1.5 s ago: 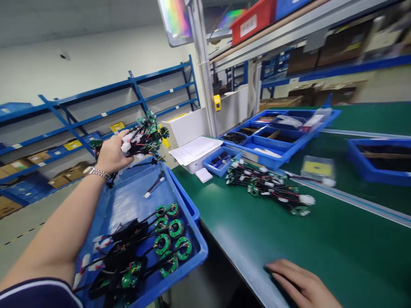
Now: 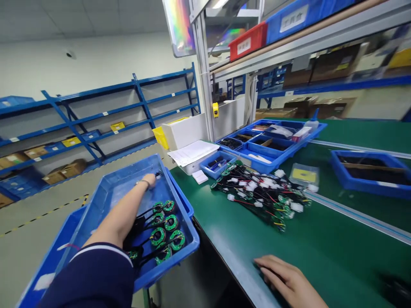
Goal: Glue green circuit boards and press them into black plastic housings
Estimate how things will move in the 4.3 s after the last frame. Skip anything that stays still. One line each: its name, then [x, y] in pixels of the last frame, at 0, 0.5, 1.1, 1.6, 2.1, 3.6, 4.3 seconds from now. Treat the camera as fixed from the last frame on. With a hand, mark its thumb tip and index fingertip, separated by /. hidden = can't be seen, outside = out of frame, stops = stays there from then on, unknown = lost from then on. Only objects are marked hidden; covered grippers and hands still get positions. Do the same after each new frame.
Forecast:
right hand: [260, 264]/[252, 263] outside/[324, 285] unknown

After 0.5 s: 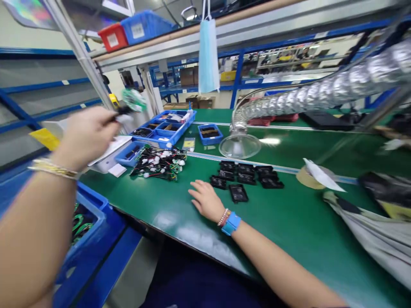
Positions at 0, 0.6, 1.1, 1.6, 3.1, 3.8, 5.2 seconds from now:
green circuit board with cables: [133, 101] [222, 199] [220, 209] [230, 216] [232, 212] [239, 214] [237, 207]
black plastic housing: [238, 193] [240, 222] [236, 220] stops
white glue tube: [322, 175] [322, 175] [322, 175] [322, 175] [339, 175] [249, 196] [305, 229]
left hand: [121, 125]/[117, 136] [216, 208]/[217, 212] [202, 221]/[209, 206] [214, 215]/[222, 219] [227, 215]/[221, 218] [237, 197]/[235, 185] [228, 206]/[228, 212]
right hand: [194, 200]/[188, 194] [237, 236]/[233, 215] [245, 210]/[238, 209] [255, 229]/[247, 228] [366, 183]/[348, 180] [277, 193]/[267, 200] [306, 215]/[294, 234]

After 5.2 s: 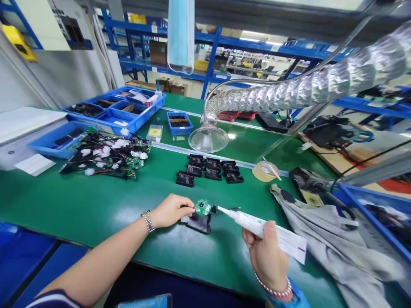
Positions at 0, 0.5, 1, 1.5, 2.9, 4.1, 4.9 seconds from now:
green circuit board with cables: [203, 207] [203, 207] [204, 208] [204, 207] [202, 206] [203, 216] [199, 221]
white glue tube: [266, 231] [261, 232] [255, 233] [254, 237] [250, 216] [275, 173] [275, 173]
left hand: [193, 208]/[193, 214] [195, 210]/[192, 218] [195, 211]/[191, 221] [195, 211]/[192, 223] [193, 213]/[192, 213] [187, 206]/[196, 213] [187, 229]/[196, 220]

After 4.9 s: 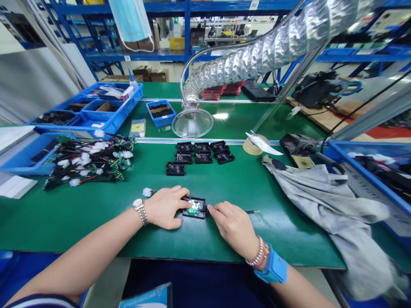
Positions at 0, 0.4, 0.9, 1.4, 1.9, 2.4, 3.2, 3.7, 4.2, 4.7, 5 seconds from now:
left hand: [182, 217]/[191, 207] [186, 219]/[190, 208] [187, 220]/[190, 209] [186, 220]/[190, 209] [186, 220]/[190, 210] [184, 220]/[193, 209] [180, 201]/[178, 205] [181, 204]/[180, 208] [179, 209]/[179, 212] [178, 208]/[179, 214] [178, 212]/[180, 211]
right hand: [213, 210]/[208, 209] [209, 210]/[205, 211] [214, 213]/[209, 215] [210, 211]/[208, 214] [205, 219]/[200, 210] [200, 222]/[192, 215] [198, 221]/[192, 218] [199, 221]/[192, 217] [193, 220]/[187, 208] [194, 220]/[189, 206] [194, 222]/[188, 211]

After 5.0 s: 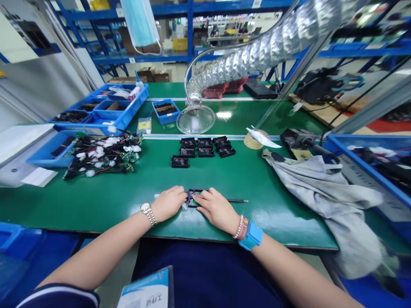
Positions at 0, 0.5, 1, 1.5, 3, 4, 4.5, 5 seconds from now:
green circuit board with cables: [195, 198] [199, 201] [204, 223] [210, 225] stops
black plastic housing: [196, 198] [199, 201] [204, 221] [211, 225] stops
black plastic housing: [180, 162] [180, 162] [180, 162] [209, 196] [210, 199] stops
green circuit board with cables: hidden hidden hidden hidden hidden [184, 179] [180, 177] [178, 172]
green circuit board with cables: hidden hidden hidden hidden hidden [171, 183] [169, 185] [138, 164]
left hand: [183, 199]/[184, 199] [194, 207]/[197, 199] [188, 203]/[196, 193] [206, 209]/[203, 193] unknown
right hand: [198, 207]/[192, 198] [210, 206]/[206, 199] [220, 222]/[213, 224] [219, 206]/[209, 190] [218, 199]/[210, 188] [182, 175]/[180, 172] [176, 178]/[174, 172] [177, 177]/[170, 168]

